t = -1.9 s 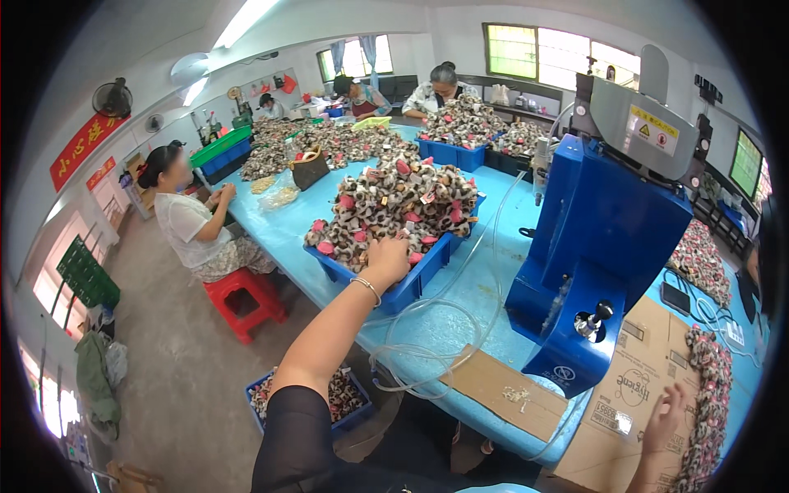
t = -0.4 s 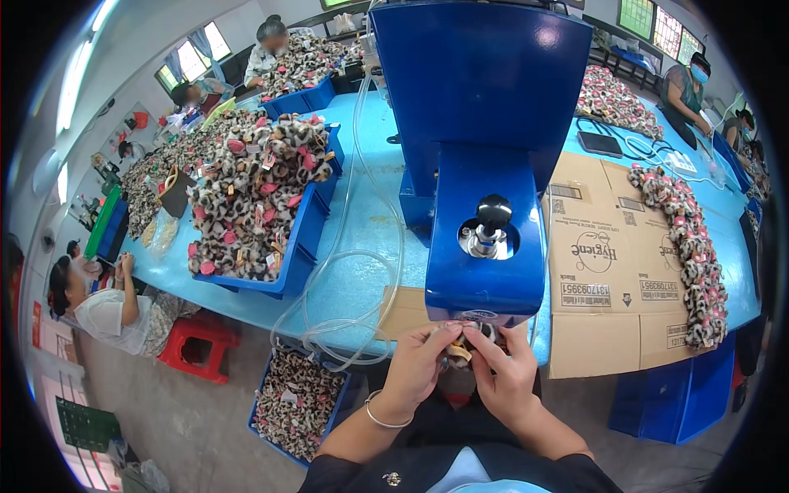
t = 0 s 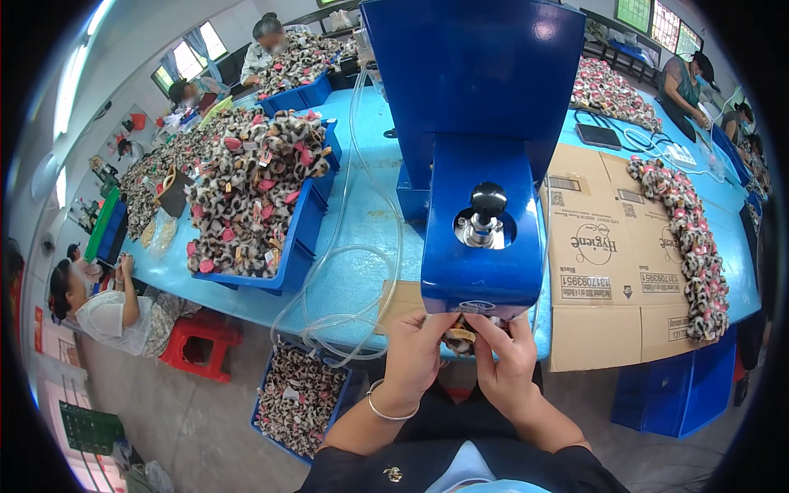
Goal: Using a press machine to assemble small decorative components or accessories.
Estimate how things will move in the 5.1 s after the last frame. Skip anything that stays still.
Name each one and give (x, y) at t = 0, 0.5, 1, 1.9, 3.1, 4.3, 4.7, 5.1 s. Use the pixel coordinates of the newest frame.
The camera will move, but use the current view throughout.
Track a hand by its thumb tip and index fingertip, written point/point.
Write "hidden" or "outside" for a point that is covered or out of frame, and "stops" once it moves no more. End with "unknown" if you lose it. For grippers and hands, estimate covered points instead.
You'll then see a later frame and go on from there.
leopard-print plush toy with pink patch: (462, 335) (465, 336) (472, 337) (458, 332) (671, 211) hidden hidden hidden
leopard-print plush toy with pink patch: hidden hidden hidden hidden hidden (271, 187) (344, 285) (437, 391)
left hand: (452, 307)/(463, 305) (455, 309)/(465, 305) (465, 306)/(474, 303) (451, 297)/(458, 296) (493, 342)/(500, 328) (294, 197)/(292, 194) (324, 289)/(326, 281) (431, 376)/(433, 371)
right hand: (475, 333)/(471, 314) (478, 333)/(472, 315) (487, 335)/(483, 319) (474, 327)/(471, 314) (666, 215)/(670, 207) (648, 250)/(655, 228) (521, 359)/(523, 348) (441, 382)/(444, 371)

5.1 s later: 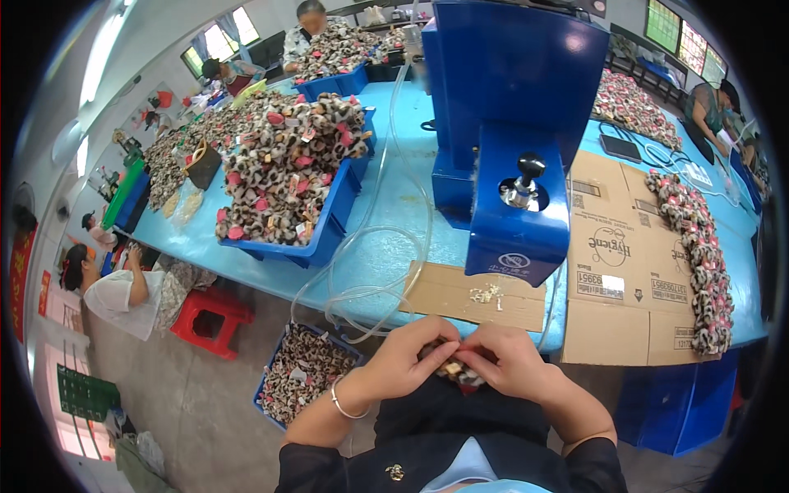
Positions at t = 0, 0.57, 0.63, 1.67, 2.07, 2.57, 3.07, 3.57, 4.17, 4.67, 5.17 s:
leopard-print plush toy with pink patch: (456, 365) (486, 356) (486, 353) (479, 319) (484, 315) (483, 313) (485, 313) (496, 312) (488, 304) (481, 309) (502, 309)
left hand: (452, 349)/(455, 344) (484, 352)/(492, 346) (484, 347)/(491, 342) (477, 308)/(486, 301) (482, 289)/(489, 285) (478, 283)/(484, 279) (481, 284)/(487, 280) (491, 282)/(498, 278) (481, 266)/(492, 265) (473, 281)/(482, 269) (496, 297)/(499, 289)
right hand: (460, 357)/(464, 347) (495, 336)/(502, 334) (494, 335)/(502, 328) (494, 328)/(493, 306) (503, 311)/(504, 296) (503, 307)/(504, 295) (504, 307)/(506, 295) (512, 310)/(517, 298) (506, 299)/(512, 292) (501, 305)/(505, 297) (507, 323)/(525, 298)

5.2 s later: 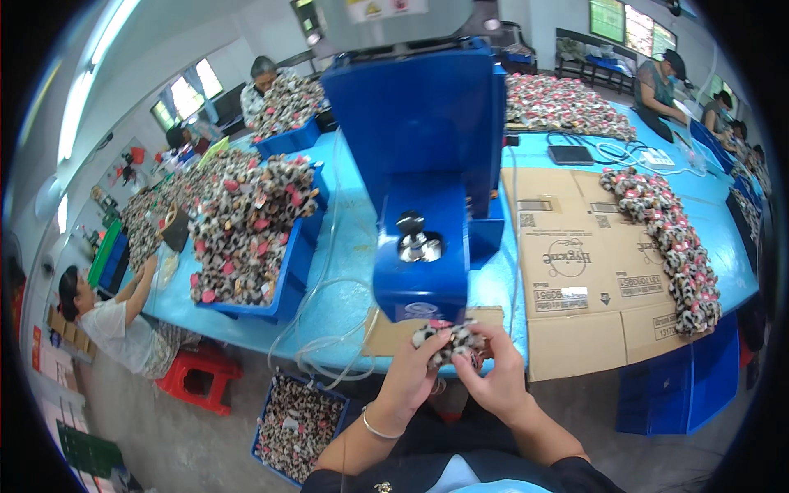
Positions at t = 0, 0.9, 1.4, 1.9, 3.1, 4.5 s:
leopard-print plush toy with pink patch: (451, 344) (646, 219) hidden hidden hidden hidden
left hand: (443, 334)/(446, 325) (451, 374)/(461, 369) (408, 359)/(419, 352) (247, 292)/(236, 287) (415, 403)/(407, 378) (471, 441)/(488, 375)
right hand: (457, 357)/(472, 330) (645, 224)/(649, 213) (642, 217)/(644, 213) (652, 228)/(655, 207) (425, 368)/(428, 372) (452, 421)/(452, 407)

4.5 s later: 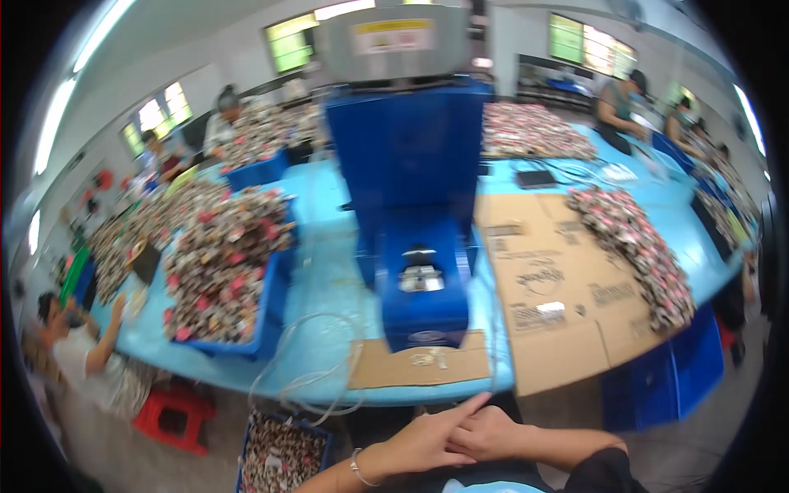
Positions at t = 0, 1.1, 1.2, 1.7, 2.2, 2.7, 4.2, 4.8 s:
leopard-print plush toy with pink patch: hidden (433, 429) (434, 428) (433, 382) (431, 379) (429, 378) (439, 372) (425, 373)
left hand: (473, 460)/(481, 396) (438, 419)/(448, 417) (438, 418)/(448, 416) (427, 374)/(436, 368) (418, 359)/(426, 357) (416, 356)/(417, 356) (428, 350)/(435, 346) (410, 348)/(415, 341)
right hand: (450, 444)/(448, 432) (437, 409)/(457, 407) (437, 409)/(456, 407) (430, 406)/(434, 379) (432, 393)/(436, 368) (429, 387)/(435, 360) (439, 381)/(446, 356) (424, 382)/(431, 354)

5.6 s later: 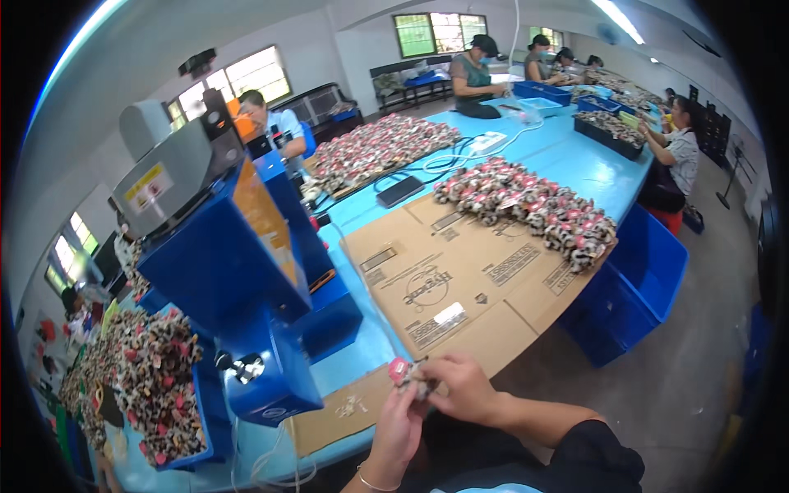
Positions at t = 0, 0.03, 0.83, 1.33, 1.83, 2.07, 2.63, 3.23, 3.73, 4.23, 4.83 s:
leopard-print plush toy with pink patch: (413, 378) (424, 373) (513, 212) hidden hidden hidden hidden hidden hidden hidden hidden
leopard-print plush toy with pink patch: hidden hidden hidden hidden (173, 432) (193, 431) (340, 444) (392, 471) (370, 447) (352, 432) (340, 429)
left hand: (410, 390)/(415, 373) (421, 385)/(427, 370) (363, 430)/(370, 417) (195, 436)/(190, 435) (173, 427)/(176, 437) (187, 443)/(184, 423) (333, 456)/(341, 458) (412, 470)/(406, 450) (367, 444)/(377, 434) (344, 427)/(351, 418) (322, 415)/(327, 411)
right hand: (427, 387)/(423, 368) (438, 376)/(435, 357) (511, 223)/(509, 209) (532, 230)/(531, 206) (470, 307)/(462, 290) (427, 373)/(421, 365) (348, 459)/(338, 439) (399, 467)/(394, 458) (366, 422)/(369, 419) (359, 441)/(348, 422) (350, 425)/(335, 412)

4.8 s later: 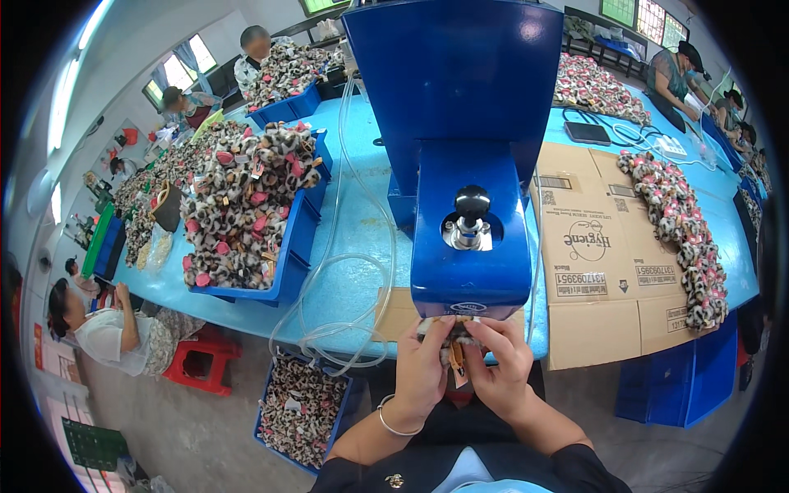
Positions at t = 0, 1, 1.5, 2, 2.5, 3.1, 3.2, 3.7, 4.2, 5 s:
leopard-print plush toy with pink patch: (457, 341) (460, 340) (463, 335) (461, 334) (448, 338) (507, 331) (550, 331) (685, 245) (679, 245) hidden
left hand: (446, 316)/(452, 314) (446, 316)/(448, 304) (457, 309)/(468, 311) (453, 306)/(455, 295) (434, 310)/(442, 299) (500, 332)/(509, 318) (540, 350)/(544, 328) (525, 359)/(531, 344) (508, 354)/(515, 343) (242, 271)/(235, 259)
right hand: (468, 341)/(469, 322) (469, 336)/(472, 318) (479, 336)/(483, 321) (470, 330)/(476, 315) (460, 334)/(464, 318) (509, 354)/(524, 327) (555, 341)/(565, 319) (682, 251)/(690, 238) (686, 251)/(686, 239) (686, 259)/(697, 239)

